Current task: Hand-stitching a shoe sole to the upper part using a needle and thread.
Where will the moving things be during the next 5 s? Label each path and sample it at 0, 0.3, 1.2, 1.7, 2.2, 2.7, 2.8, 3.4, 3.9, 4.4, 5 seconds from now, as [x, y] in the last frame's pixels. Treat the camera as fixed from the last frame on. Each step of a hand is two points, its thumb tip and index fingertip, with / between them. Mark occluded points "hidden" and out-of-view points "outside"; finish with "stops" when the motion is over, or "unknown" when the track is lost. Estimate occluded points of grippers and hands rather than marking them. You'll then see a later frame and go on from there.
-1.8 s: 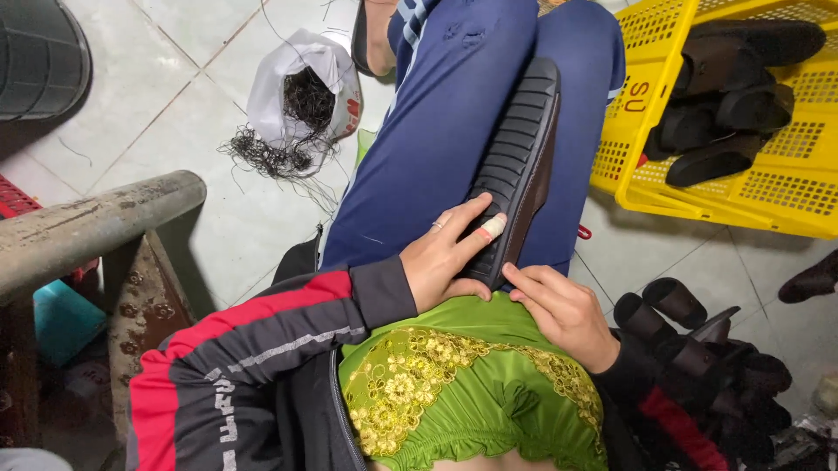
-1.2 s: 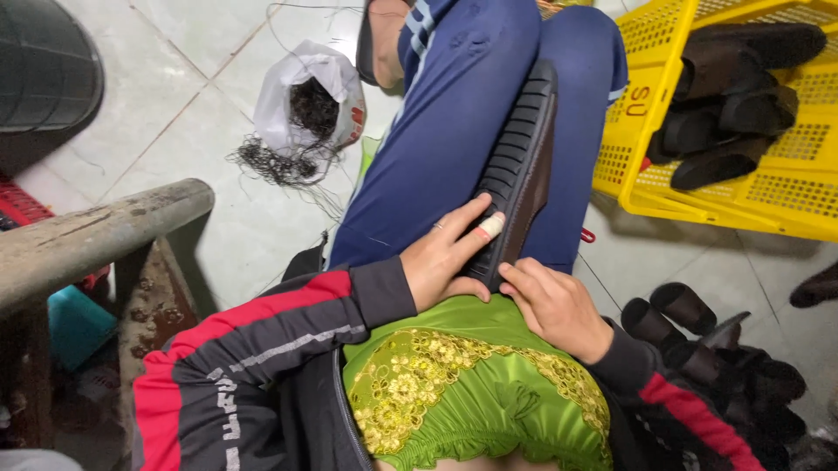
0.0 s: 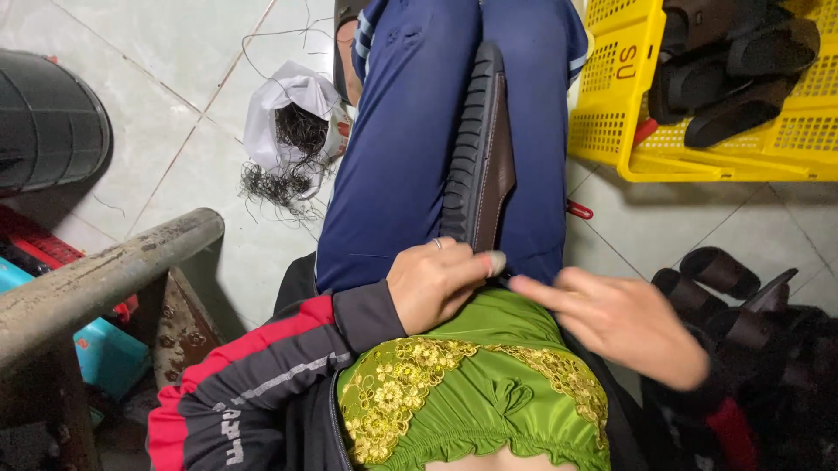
wooden-handled stitching awl: [513, 283] [532, 289] [532, 290] [532, 291] [537, 242] [519, 222] [521, 221] [541, 219] [538, 223] [538, 263] [531, 296]
thin stitching thread: hidden [376, 252] [451, 270] [490, 279] [486, 266] [485, 267] [486, 267] [496, 239] [498, 239] [487, 248] [479, 278]
left hand: [478, 278]/[497, 260] [491, 301]/[475, 294] [448, 284]/[434, 249] [446, 279]/[439, 290] [429, 268]/[425, 263] [430, 263]/[425, 262] [431, 261]/[425, 261] [426, 245]/[422, 265] [427, 247]/[422, 265] [452, 282]/[424, 274] [435, 263]/[448, 284]
right hand: [563, 310]/[517, 277] [509, 296]/[503, 268] unknown

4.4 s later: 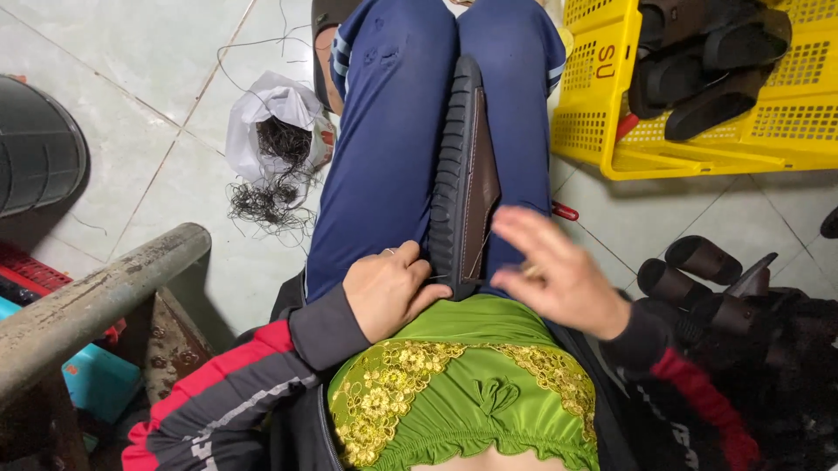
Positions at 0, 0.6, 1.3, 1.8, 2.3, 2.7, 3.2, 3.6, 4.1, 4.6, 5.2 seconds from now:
wooden-handled stitching awl: [530, 270] [525, 303] [517, 299] [520, 279] [511, 286] [492, 284] [515, 280] [520, 285] [522, 290] hidden hidden
thin stitching thread: [479, 256] [472, 287] [474, 283] [350, 217] [350, 217] hidden hidden hidden [425, 277] [444, 279] [471, 280]
left hand: [446, 290]/[418, 283] [428, 273]/[442, 293] [431, 169]/[452, 210] [465, 297]/[453, 210] [461, 307]/[452, 212] [462, 302]/[432, 275] [448, 298]/[446, 259] [444, 289]/[439, 245] [447, 290]/[442, 243] [446, 285]/[440, 234] [466, 296]/[467, 249]
right hand: [503, 271]/[498, 222] [495, 296]/[485, 290] [494, 304]/[484, 286] [503, 287]/[480, 264] [497, 295]/[468, 269] [481, 293]/[477, 263] [501, 286]/[478, 263] [501, 289]/[472, 270] [511, 294]/[473, 272] [479, 290]/[471, 268] [549, 299]/[506, 266]

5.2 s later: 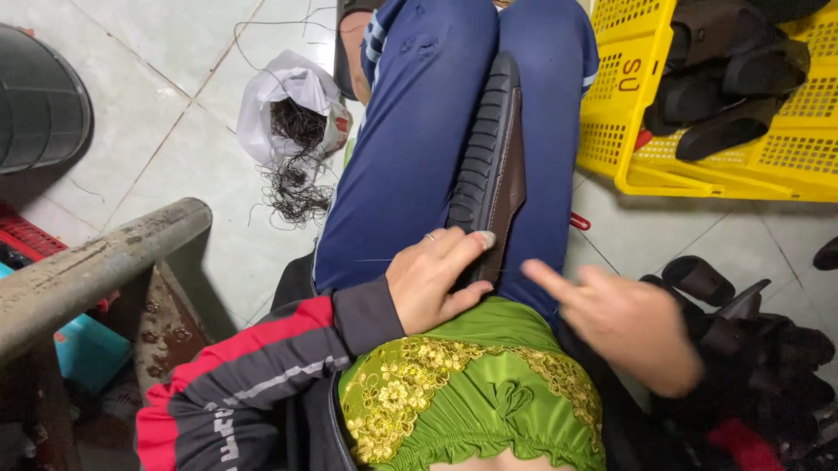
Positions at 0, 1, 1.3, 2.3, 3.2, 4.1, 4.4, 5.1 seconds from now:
wooden-handled stitching awl: hidden [512, 280] [520, 294] [749, 188] [543, 274] [505, 275] [507, 278] [518, 283]
thin stitching thread: [504, 272] [511, 275] [511, 285] [506, 271] [516, 259] hidden hidden [509, 277]
left hand: [485, 288]/[492, 241] [476, 300]/[454, 304] [476, 299]/[454, 303] [468, 281]/[446, 247] [428, 149]/[425, 152] [481, 294]/[461, 255] [464, 276]/[463, 269] [485, 294]/[497, 286]
right hand: [568, 299]/[529, 262] [523, 287]/[514, 274] [551, 290]/[531, 283] [708, 219]/[716, 198] [528, 283]/[503, 257] [499, 288]/[496, 263] [497, 290]/[499, 260] [533, 297]/[527, 277]

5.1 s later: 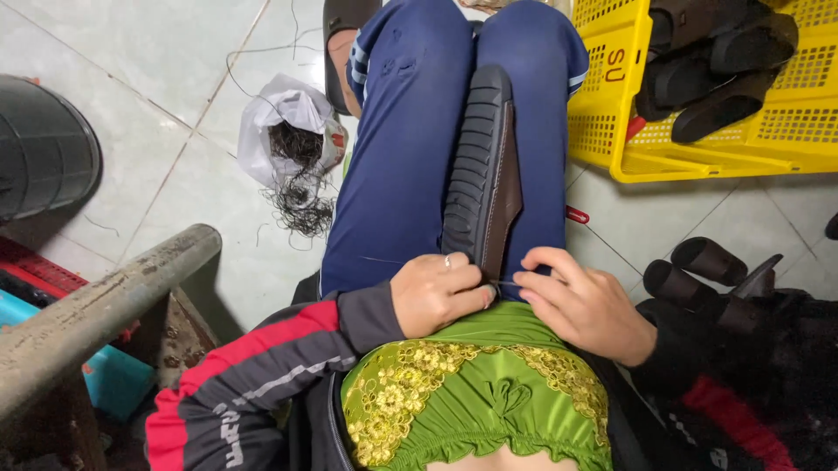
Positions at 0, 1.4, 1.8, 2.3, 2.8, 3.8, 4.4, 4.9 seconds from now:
wooden-handled stitching awl: [513, 284] [532, 262] [534, 268] hidden hidden [517, 268] [537, 286] [555, 301]
thin stitching thread: [495, 283] [498, 263] hidden hidden hidden [502, 265] [543, 255] [502, 280]
left hand: [479, 299]/[490, 290] [427, 164]/[422, 189] [484, 283]/[478, 191] [482, 302]/[480, 195] [460, 289]/[457, 290] [508, 283]/[494, 286] [488, 294]/[466, 285] [467, 249]/[480, 272]
right hand: [530, 297]/[522, 278] [522, 281]/[505, 253] [526, 277]/[496, 252] [502, 278]/[485, 260] [499, 283]/[492, 253] [529, 280]/[518, 263] [708, 205]/[719, 191] [527, 304]/[512, 285]

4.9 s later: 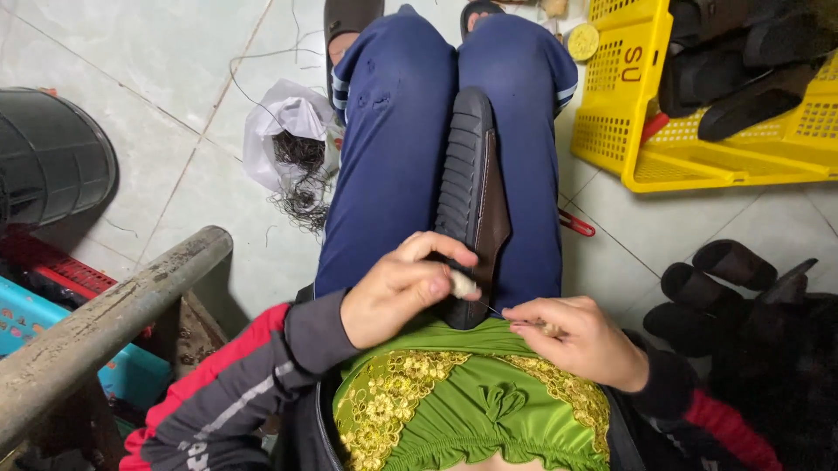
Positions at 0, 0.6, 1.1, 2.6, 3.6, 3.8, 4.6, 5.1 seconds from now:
wooden-handled stitching awl: [547, 327] [540, 307] [535, 290] hidden [541, 311] [553, 321] [535, 276] hidden
thin stitching thread: [490, 307] [489, 292] hidden [504, 283] [485, 304] [495, 300] hidden hidden
left hand: [449, 281]/[465, 301] [391, 179]/[387, 171] [473, 311]/[462, 214] [473, 300]/[491, 264] [462, 296]/[466, 309] [478, 244]/[477, 276] [471, 295]/[451, 213] [471, 303]/[469, 207]
right hand: [519, 328]/[503, 309] [518, 302]/[495, 266] [521, 296]/[487, 274] [566, 302]/[522, 274] [519, 318]/[512, 279] [517, 321]/[507, 310] [520, 284]/[488, 261] [500, 287]/[480, 263]

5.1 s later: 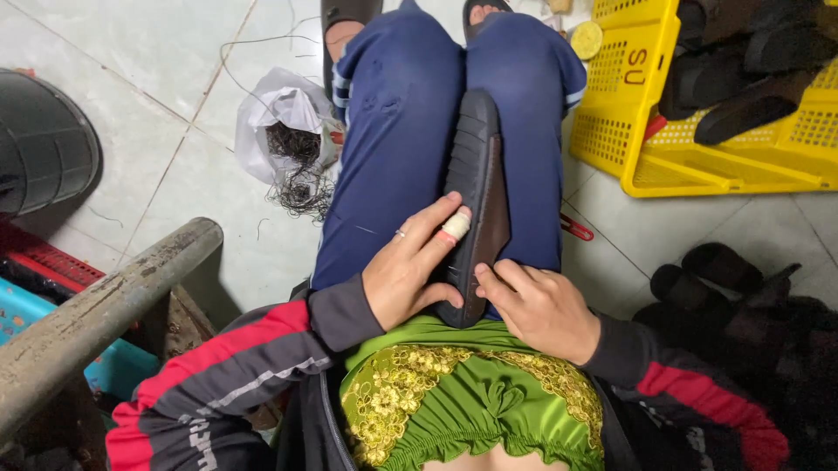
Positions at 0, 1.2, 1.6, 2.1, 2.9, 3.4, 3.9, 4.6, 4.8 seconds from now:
wooden-handled stitching awl: hidden [541, 299] [520, 277] [569, 267] [739, 234] [549, 319] [541, 281] hidden hidden
thin stitching thread: hidden [499, 298] [489, 281] [494, 281] [538, 267] [497, 293] [501, 278] hidden hidden
left hand: [466, 306]/[466, 210] [487, 295]/[487, 291] [483, 312]/[466, 315] [498, 299]/[479, 301] [469, 298]/[465, 270] [469, 278]/[482, 300] [389, 168]/[390, 172] [465, 306]/[468, 210] [467, 313]/[469, 221]
right hand: [494, 289]/[474, 265] [543, 311]/[512, 292] [535, 290]/[524, 276] [574, 274]/[568, 268] [704, 230]/[709, 218] [518, 322]/[506, 303] [518, 292]/[496, 261] [492, 281]/[477, 259] [488, 290]/[479, 262]

